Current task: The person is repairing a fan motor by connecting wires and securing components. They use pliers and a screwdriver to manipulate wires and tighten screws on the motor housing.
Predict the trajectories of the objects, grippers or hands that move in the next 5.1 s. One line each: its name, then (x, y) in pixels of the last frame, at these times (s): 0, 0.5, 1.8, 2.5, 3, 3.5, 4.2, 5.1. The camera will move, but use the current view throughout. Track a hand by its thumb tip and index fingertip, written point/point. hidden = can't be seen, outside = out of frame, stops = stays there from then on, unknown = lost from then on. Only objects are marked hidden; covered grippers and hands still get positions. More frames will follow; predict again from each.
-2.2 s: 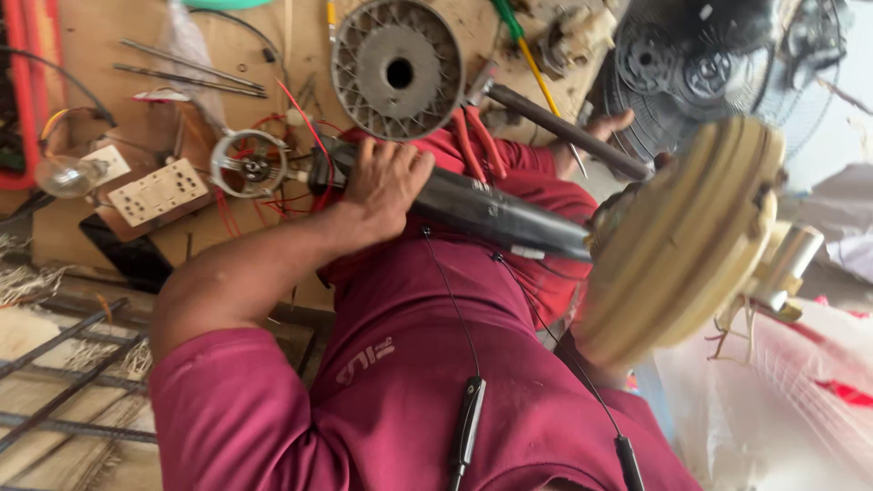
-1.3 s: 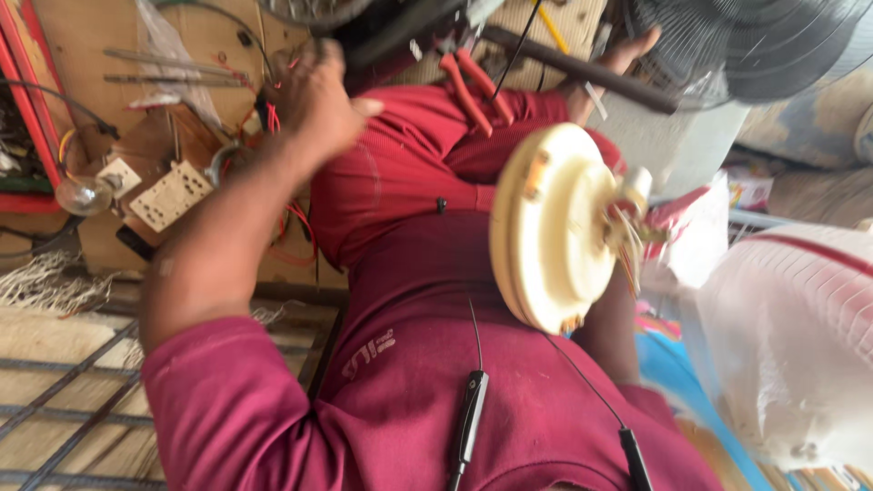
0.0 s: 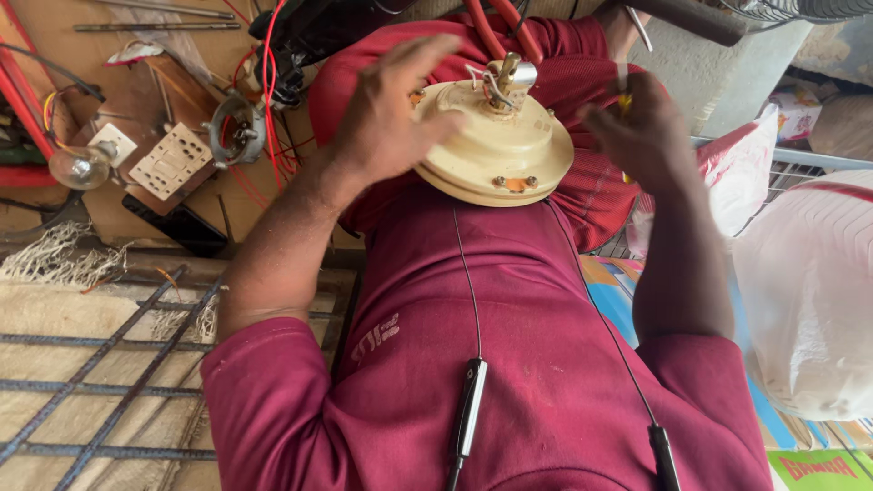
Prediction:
yellow-handled screwdriver: (625, 106) (568, 127) (565, 90) (580, 88) (563, 119) (557, 121) (562, 113) (568, 115)
left hand: (461, 115)/(451, 44) (507, 90)/(512, 44) (503, 89)/(502, 83) (485, 83)/(486, 88) stops
right hand: (582, 115)/(599, 92) (576, 143)/(578, 122) (525, 90)/(531, 88) (582, 103)/(580, 68) (577, 133)/(581, 112) (580, 112)/(574, 116) (565, 119)/(574, 113) (567, 124)/(575, 110)

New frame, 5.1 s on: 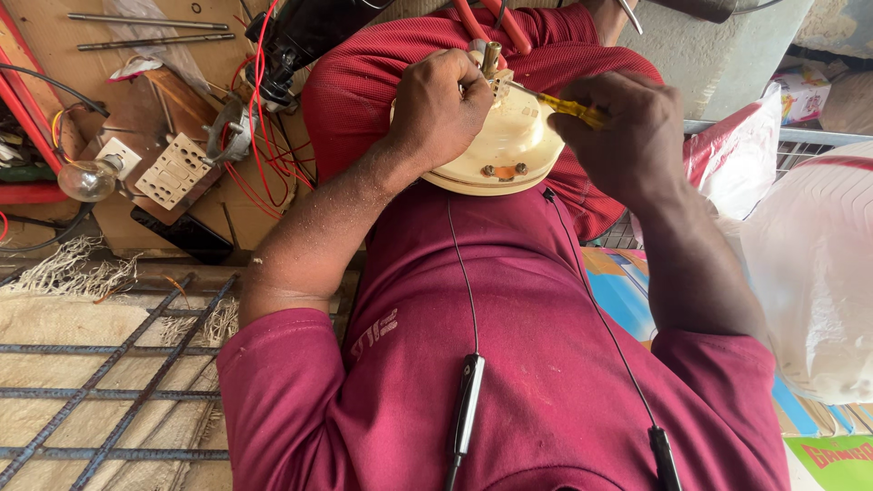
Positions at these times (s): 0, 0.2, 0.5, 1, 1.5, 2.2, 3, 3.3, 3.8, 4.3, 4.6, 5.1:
cream ceiling fan motor: (488, 134) (488, 134) (485, 134) (486, 133) (489, 129) (493, 129) (493, 126) (495, 125) (496, 127) (496, 126) (505, 126) (498, 120)
left hand: (480, 81)/(473, 87) (479, 83)/(472, 90) (476, 81)/(473, 92) (493, 79)/(479, 88) (495, 77)/(490, 82) (499, 75)/(496, 77) (500, 77)/(494, 79) (502, 75)/(500, 76) (501, 77)/(498, 80) (496, 78)/(493, 77) (520, 66)/(514, 67) (517, 73)/(511, 71)
right hand: (558, 115)/(567, 99) (556, 117)/(566, 115) (548, 121)/(561, 113) (550, 120)/(563, 108) (555, 111)/(561, 93) (555, 110)/(564, 93) (555, 92)/(565, 110) (553, 106)/(559, 80) (549, 109)/(556, 89) (562, 97)/(570, 90) (563, 106)/(565, 86) (556, 108)/(571, 93)

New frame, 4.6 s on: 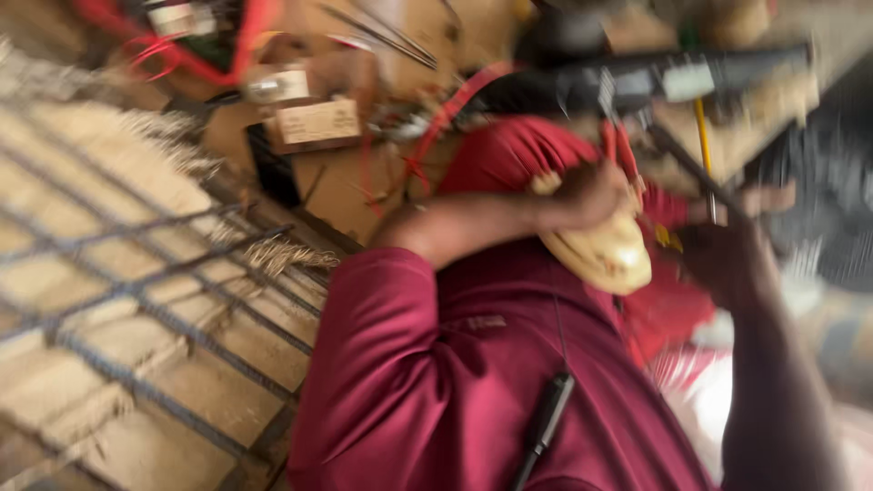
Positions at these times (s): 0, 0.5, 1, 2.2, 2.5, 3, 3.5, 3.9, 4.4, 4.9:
cream ceiling fan motor: (595, 235) (587, 228) (582, 220) (618, 236) (596, 215) stops
yellow-handled screwdriver: (664, 236) (647, 227) (655, 231) (650, 201) (635, 197) (652, 181) (654, 178) (664, 181) (667, 193) (658, 189)
left hand: (629, 198)/(623, 196) (621, 202)/(615, 198) (589, 203)/(612, 178) (633, 188)/(647, 181) (604, 170)/(607, 164) (608, 166)/(614, 161) (610, 196)/(611, 188) (608, 196)/(608, 187) stops
right hand: (657, 242)/(662, 229) (650, 241)/(664, 236) (664, 251)/(668, 238) (636, 203)/(651, 182) (622, 195)/(635, 175) (619, 181)/(630, 170) (626, 166)/(637, 174) (637, 164)/(640, 170) (633, 189)/(639, 185) (632, 184)/(632, 199)

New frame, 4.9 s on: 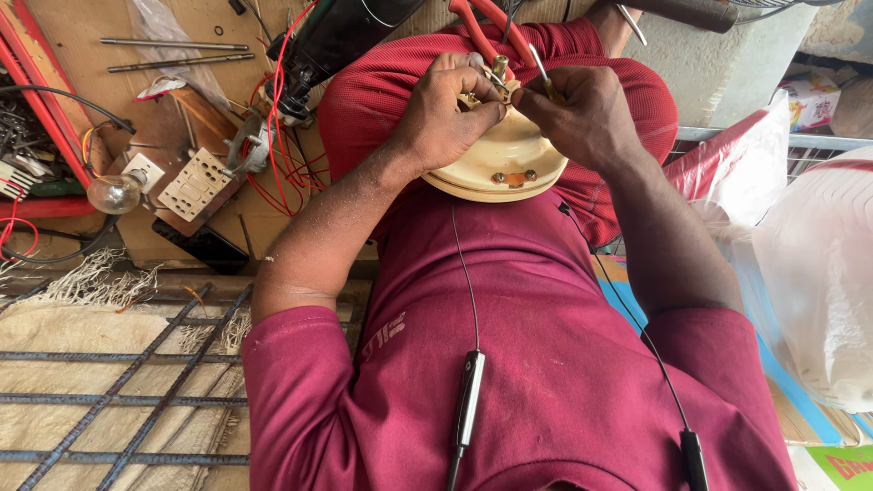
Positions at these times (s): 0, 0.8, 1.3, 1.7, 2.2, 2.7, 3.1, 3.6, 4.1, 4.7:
cream ceiling fan motor: (494, 145) (489, 144) (492, 148) (493, 146) (492, 144) (492, 147) (490, 147) (505, 140) (509, 134) (516, 130)
yellow-handled screwdriver: (550, 87) (557, 133) (554, 130) (550, 134) (557, 124) (547, 128) (543, 126) (554, 133) (577, 112) (579, 106)
left hand: (502, 112)/(493, 107) (490, 104)/(478, 101) (491, 106)/(475, 108) (489, 105)/(475, 108) (487, 105)/(474, 109) (486, 110)/(480, 112) (486, 105)/(481, 112) (501, 98)/(500, 98) (510, 101)/(506, 98) (513, 100)/(508, 89)
right hand: (519, 97)/(531, 110) (569, 144)/(571, 124) (565, 142)/(567, 121) (564, 134)/(568, 137) (554, 136)/(564, 120) (559, 131)/(560, 127) (555, 131)/(557, 127) (552, 123)/(561, 115) (577, 128)/(591, 103) (586, 121)/(598, 106)

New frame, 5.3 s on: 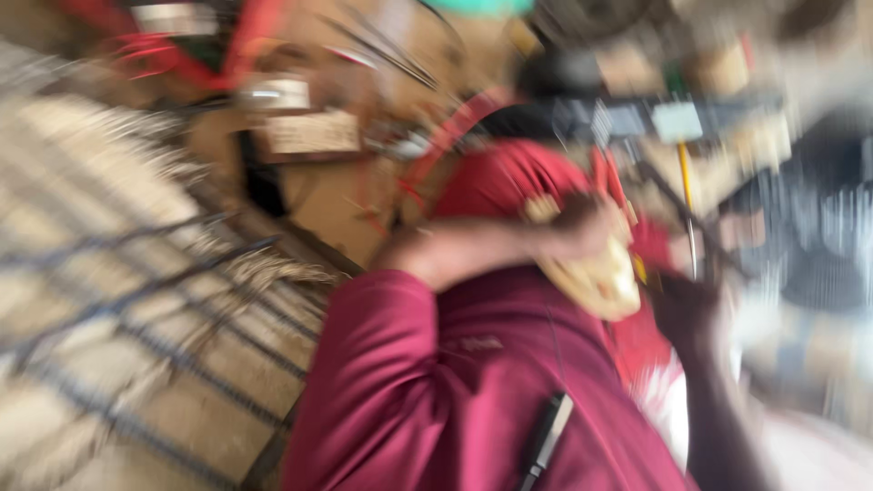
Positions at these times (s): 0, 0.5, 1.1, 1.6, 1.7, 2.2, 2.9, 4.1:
yellow-handled screwdriver: (642, 273) (630, 265) (635, 264) (644, 278) (642, 278) (640, 277) (674, 267) (662, 252)
right hand: (642, 274)/(655, 270) (631, 272)/(629, 271) (640, 277)/(644, 271) (636, 286)/(650, 271) (638, 286)/(649, 276) (643, 292)/(646, 281) (657, 272)/(665, 262) (664, 242)/(657, 231)

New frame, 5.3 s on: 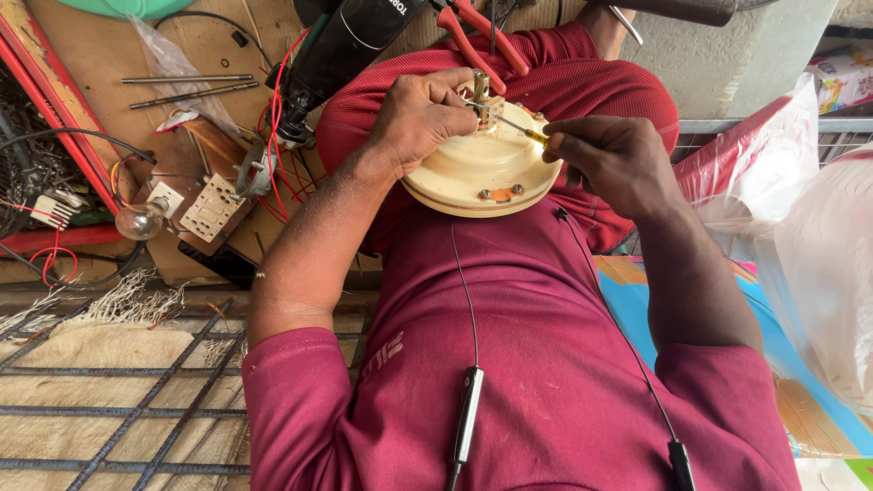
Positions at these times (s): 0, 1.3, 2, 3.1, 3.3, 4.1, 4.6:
yellow-handled screwdriver: (537, 136) (537, 129) (545, 129) (545, 121) (555, 120) (544, 113) (550, 123)
left hand: (472, 126)/(468, 124) (485, 118)/(480, 119) (486, 117)/(481, 124) (495, 116)/(480, 120) (496, 115)/(480, 119) (499, 119)/(489, 115) (503, 117)/(491, 120)
right hand: (557, 139)/(548, 133) (548, 135)/(561, 135) (544, 139)/(554, 130) (548, 130)/(555, 124) (550, 128)/(560, 116) (552, 122)/(564, 117) (554, 130)/(564, 124)

